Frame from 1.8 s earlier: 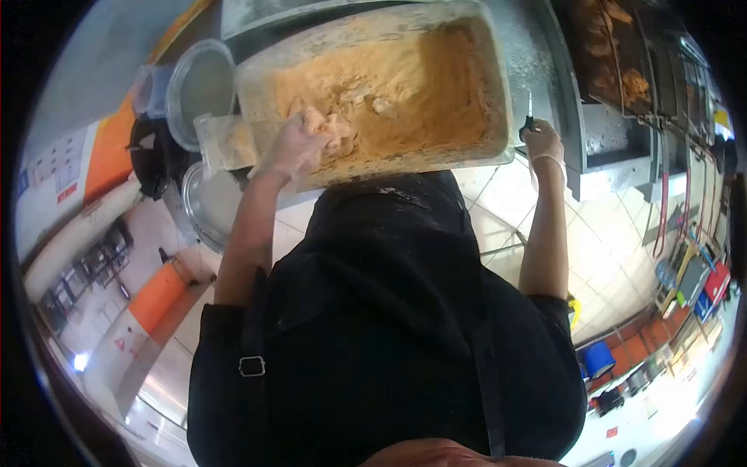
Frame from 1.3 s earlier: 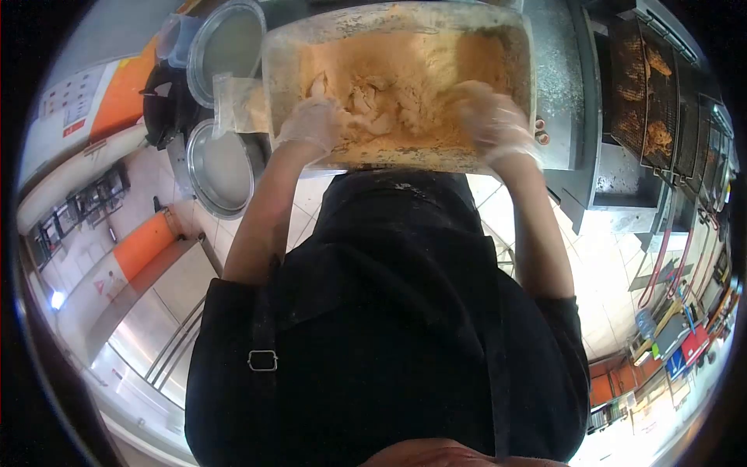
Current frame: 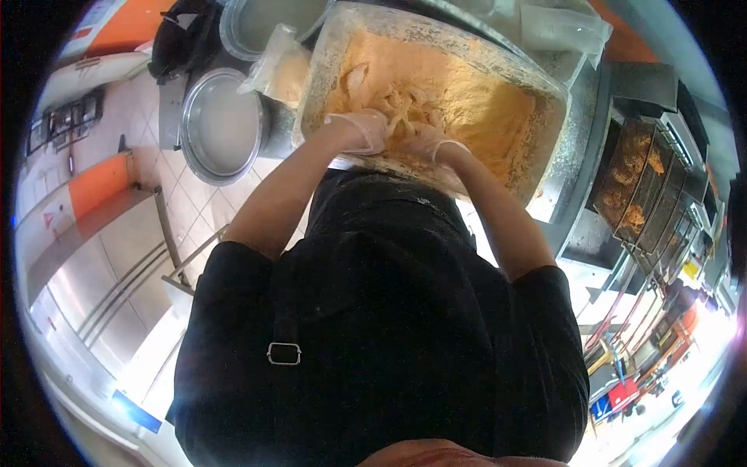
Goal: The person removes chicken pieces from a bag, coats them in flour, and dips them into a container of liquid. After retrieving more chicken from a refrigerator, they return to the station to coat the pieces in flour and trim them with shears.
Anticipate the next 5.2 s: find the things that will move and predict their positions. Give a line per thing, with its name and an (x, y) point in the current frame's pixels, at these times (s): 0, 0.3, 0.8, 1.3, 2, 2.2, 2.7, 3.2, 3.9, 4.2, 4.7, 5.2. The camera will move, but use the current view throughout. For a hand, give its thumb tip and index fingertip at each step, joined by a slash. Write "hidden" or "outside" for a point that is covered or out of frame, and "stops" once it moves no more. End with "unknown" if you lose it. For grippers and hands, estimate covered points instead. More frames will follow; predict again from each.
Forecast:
floured chicken piece: hidden hidden hidden (449, 141) (242, 115) (237, 133) (239, 117) (239, 117) (239, 117) hidden hidden hidden
floured chicken piece: hidden hidden hidden hidden hidden hidden hidden hidden hidden (432, 112) (459, 117) (458, 76)
left hand: (372, 141)/(372, 136) (362, 136)/(361, 133) (405, 134)/(407, 124) (382, 140)/(378, 134) (357, 143)/(366, 131) (359, 147)/(368, 137) (359, 139)/(362, 133) (365, 114)/(356, 111) (346, 118)/(347, 115) (349, 123)/(351, 120) (358, 114)/(351, 108) (377, 125)/(367, 115)
right hand: (396, 151)/(397, 134) (412, 151)/(420, 148) (418, 118)/(411, 124) (455, 147)/(456, 146) (226, 117)/(237, 97) (230, 142)/(236, 129) (407, 118)/(417, 111) (419, 142)/(422, 133) (440, 115)/(444, 99) (431, 112)/(434, 104) (453, 112)/(456, 111) (446, 81)/(446, 72)

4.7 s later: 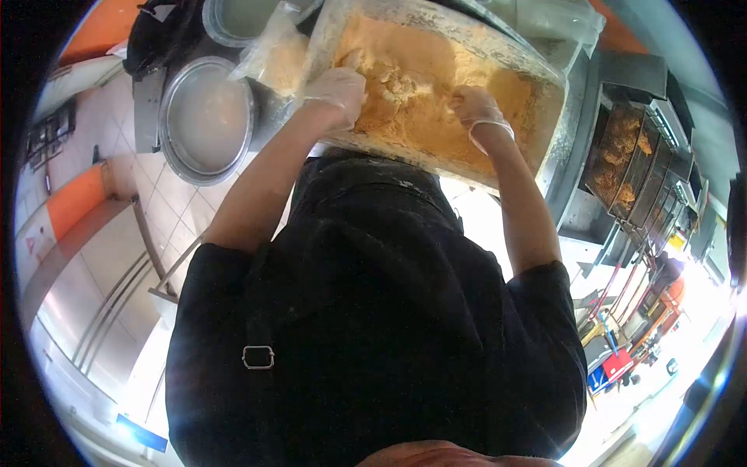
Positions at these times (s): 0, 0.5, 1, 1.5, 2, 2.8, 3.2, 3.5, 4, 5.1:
handful of floured chicken pieces: hidden hidden hidden hidden hidden (190, 144) (188, 137) (207, 123) hidden (296, 117)
floured chicken piece: (458, 103) (468, 62) (219, 126) (229, 115) (229, 115) (229, 115) (229, 115) hidden hidden hidden
left hand: (359, 100)/(350, 95) (379, 112)/(365, 101) (379, 123)/(375, 105) (366, 130)/(372, 117) (350, 109)/(349, 105) (193, 147)/(194, 147) (187, 145)/(188, 138) (206, 133)/(211, 117) (339, 96)/(342, 88) (295, 112)/(298, 94)
right hand: (455, 97)/(456, 97) (462, 66)/(459, 57) (220, 132)/(222, 129) (351, 75)/(362, 79) (401, 111)/(404, 114) (360, 103)/(362, 98) (359, 112)/(365, 113) (350, 106)/(357, 89) (392, 134)/(409, 111) (458, 240)/(456, 230)

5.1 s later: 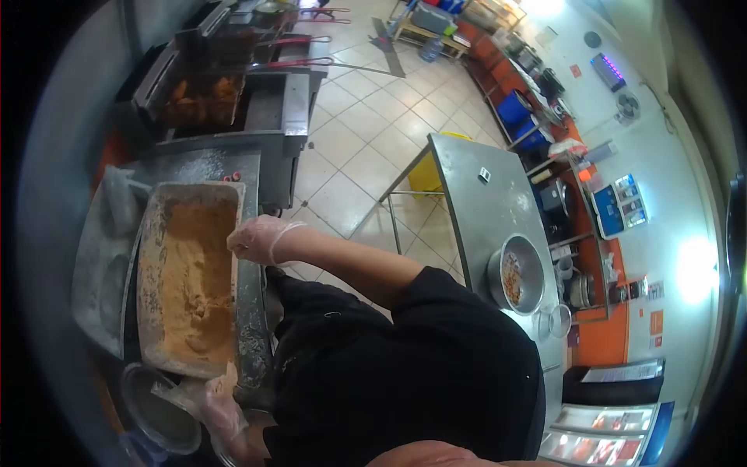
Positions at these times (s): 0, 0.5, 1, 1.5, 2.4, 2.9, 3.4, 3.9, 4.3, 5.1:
handful of floured chicken pieces: (225, 378) (277, 453) (217, 378) (210, 357) (200, 325) (194, 299) (192, 318) (272, 456) (283, 439) (227, 369)
left hand: (219, 380)/(210, 379) (280, 459)/(274, 460) (221, 383)/(216, 380) (216, 337)/(204, 336) (208, 319)/(211, 323) (187, 289)/(191, 293) (191, 314)/(193, 316) (266, 452)/(269, 454) (284, 443)/(285, 443) (205, 332)/(206, 329)
right hand: (242, 251)/(241, 253) (195, 281)/(189, 276) (211, 321)/(199, 310) (215, 271)/(210, 280) (226, 248)/(224, 256) (206, 269)/(207, 270) (215, 262)/(210, 260) (185, 297)/(182, 296) (254, 437)/(256, 433) (209, 288)/(209, 295)

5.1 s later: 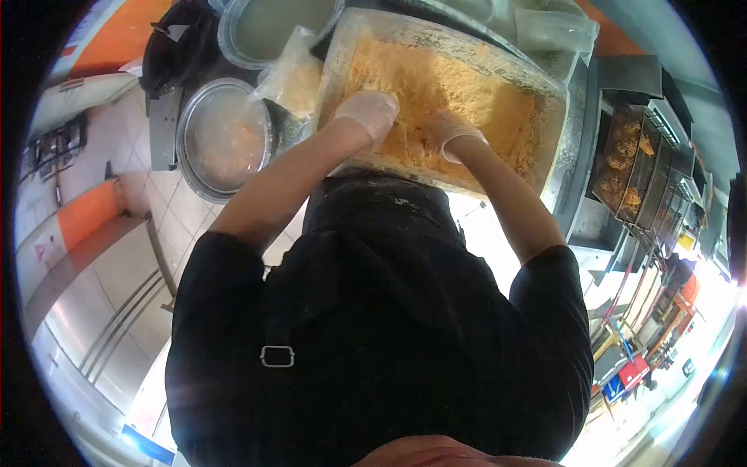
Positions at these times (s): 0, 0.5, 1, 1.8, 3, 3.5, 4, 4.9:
handful of floured chicken pieces: (325, 124) (395, 101) (352, 98) (251, 108) (370, 128) (452, 150) (414, 119) (488, 114)
left hand: (378, 118)/(381, 118) (382, 121)/(383, 116) (348, 120)/(355, 107) (243, 114)/(253, 94) (356, 134)/(368, 114) (434, 151)/(442, 137) (411, 130)/(414, 116) (491, 120)/(477, 96)
right hand: (432, 135)/(422, 127) (451, 138)/(451, 135) (433, 122)/(437, 103) (304, 167)/(290, 143) (374, 157)/(374, 133) (491, 164)/(458, 148) (563, 187)/(561, 176) (539, 208)/(539, 199)

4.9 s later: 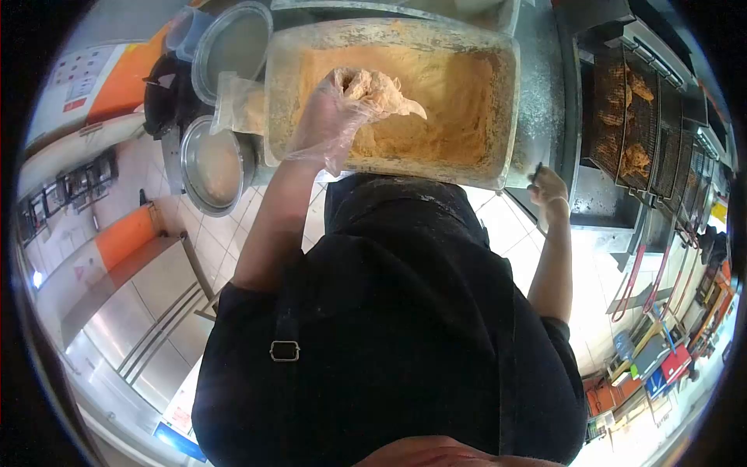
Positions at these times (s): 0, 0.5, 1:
kitchen shears with black and red handles: (537, 173) (462, 155) (421, 127)
handful of floured chicken pieces: (379, 93) (403, 93) (377, 70)
left hand: (379, 98)/(367, 79) (402, 91)/(391, 80) (356, 91)/(358, 53)
right hand: (533, 186)/(531, 176) (492, 178)/(434, 172) (443, 147)/(389, 150)

